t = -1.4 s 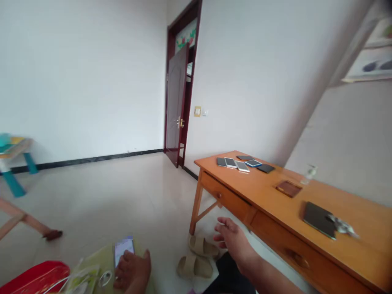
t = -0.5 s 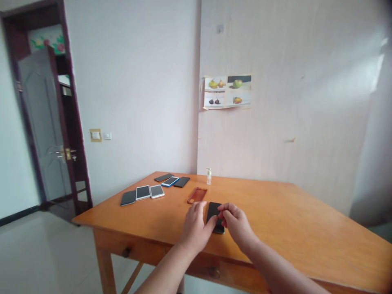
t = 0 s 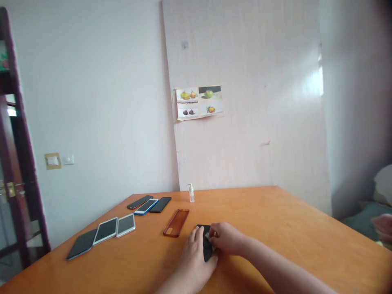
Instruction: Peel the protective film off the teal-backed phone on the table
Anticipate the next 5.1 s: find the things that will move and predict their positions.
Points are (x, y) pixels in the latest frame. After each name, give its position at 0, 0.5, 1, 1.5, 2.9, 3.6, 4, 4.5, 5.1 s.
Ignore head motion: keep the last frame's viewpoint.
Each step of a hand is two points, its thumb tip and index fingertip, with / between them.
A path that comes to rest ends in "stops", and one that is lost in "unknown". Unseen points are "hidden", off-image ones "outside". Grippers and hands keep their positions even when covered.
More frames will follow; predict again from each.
teal-backed phone with black screen: (206, 242) (218, 229) (216, 233) (215, 231) (216, 222) (214, 230) stops
small crumpled grey-white wipe: (209, 237) (224, 222) (219, 223) (221, 227) hidden hidden hidden hidden (211, 227)
left hand: (211, 257)/(203, 229) (221, 244)/(215, 216) (217, 226)/(221, 227) (218, 236)/(212, 224) (214, 241)/(211, 225) (213, 244)/(208, 229) (214, 245)/(209, 224) (217, 245)/(208, 220) (216, 244)/(209, 221)
right hand: (214, 243)/(212, 240) (229, 226)/(227, 226) (222, 220)/(220, 220) (228, 226)/(224, 225) (216, 236)/(208, 231) (220, 226)/(218, 220) (218, 227)/(215, 222) (220, 225)/(216, 221) (216, 230)/(212, 224)

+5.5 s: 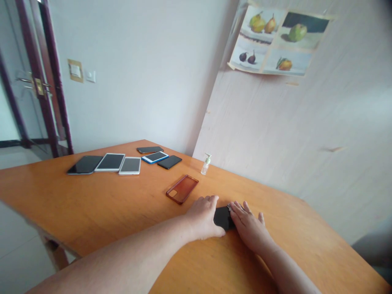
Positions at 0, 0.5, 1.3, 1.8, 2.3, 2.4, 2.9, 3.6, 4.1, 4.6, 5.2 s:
small crumpled grey-white wipe: (230, 208) (229, 210) (231, 212) (239, 214) (237, 219) (245, 218) (243, 218) (227, 221) (227, 222) (224, 223) (226, 220)
left hand: (223, 235)/(219, 203) (223, 235)/(220, 205) (224, 235)/(219, 212) (223, 234)/(219, 212) (225, 235)/(215, 213) stops
right hand: (232, 214)/(227, 205) (232, 216)/(226, 207) (236, 218)/(229, 211) (245, 216)/(240, 215) (241, 218)/(239, 221) (248, 218)/(244, 218) (247, 218)/(244, 216) (233, 223)/(232, 225) (234, 224)/(231, 226) (230, 225)/(229, 227) (231, 222)/(230, 224)

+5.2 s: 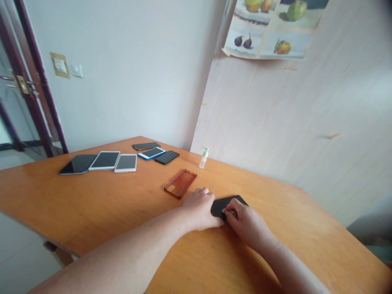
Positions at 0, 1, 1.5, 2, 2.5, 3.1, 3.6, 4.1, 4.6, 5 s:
small crumpled grey-white wipe: (225, 212) (228, 208) (230, 205) (234, 204) (234, 201) (234, 200) (232, 198) (227, 198) (230, 202) (227, 202)
right hand: (230, 213)/(229, 214) (235, 209)/(231, 211) (236, 207)/(232, 209) (239, 206)/(233, 205) (238, 205)/(234, 204) (239, 205)/(233, 201) (234, 205)/(231, 198) (231, 205)/(228, 198) (236, 206)/(229, 203) (234, 206)/(226, 203)

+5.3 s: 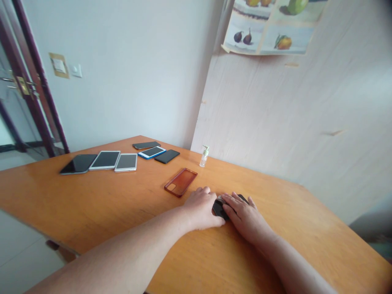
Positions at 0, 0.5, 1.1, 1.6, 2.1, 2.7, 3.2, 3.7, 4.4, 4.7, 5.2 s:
small crumpled grey-white wipe: (220, 199) (221, 199) (234, 196) (236, 197) (238, 198) (229, 199) (231, 198) (229, 199) (222, 202) (229, 201) (229, 200)
right hand: (227, 207)/(221, 198) (227, 206)/(222, 197) (233, 203)/(233, 196) (234, 202)/(235, 196) (234, 203)/(238, 197) (228, 207)/(229, 197) (230, 206)/(230, 197) (228, 208)/(229, 198) (224, 211)/(223, 200) (228, 209)/(229, 200) (228, 209)/(228, 200)

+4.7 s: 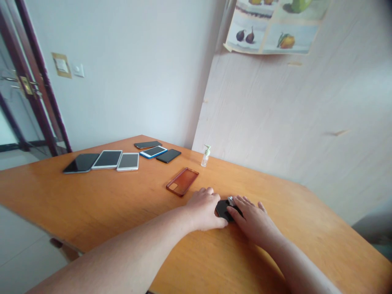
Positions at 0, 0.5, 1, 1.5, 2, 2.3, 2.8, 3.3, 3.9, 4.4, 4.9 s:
small crumpled grey-white wipe: (231, 201) (231, 200) (229, 201) (226, 201) (226, 202) (233, 200) (234, 201) (238, 203) (241, 202) (240, 203) (232, 202)
right hand: (230, 209)/(230, 200) (230, 208)/(230, 200) (229, 210)/(229, 200) (227, 211)/(226, 199) (227, 211)/(227, 200) (232, 208)/(231, 200) (232, 209)/(233, 199) (241, 203)/(238, 205) (248, 204)/(242, 204) (242, 202)/(241, 205) (235, 202)/(233, 206)

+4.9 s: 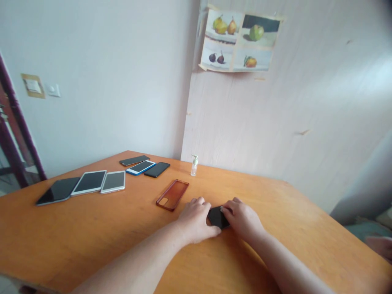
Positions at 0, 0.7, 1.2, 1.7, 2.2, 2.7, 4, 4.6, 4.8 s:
teal-backed phone with black screen: (219, 217) (220, 215) (221, 214) (220, 214) (221, 214) (222, 213) (231, 201) (232, 200) (224, 206)
small crumpled grey-white wipe: (223, 209) (228, 206) (229, 205) (228, 207) (229, 208) (233, 207) (221, 201) (217, 203) (231, 197)
left hand: (219, 232)/(210, 217) (217, 229)/(213, 214) (215, 227)/(214, 210) (216, 227)/(215, 211) (216, 226)/(215, 211) (216, 225)/(215, 211) (217, 204)/(212, 214) (215, 208)/(213, 211) (215, 208)/(211, 213)
right hand: (225, 208)/(225, 212) (230, 205)/(230, 210) (232, 205)/(232, 210) (233, 208)/(231, 211) (235, 211)/(233, 210) (238, 211)/(235, 209) (226, 207)/(222, 206) (223, 205)/(218, 207) (236, 197)/(230, 199)

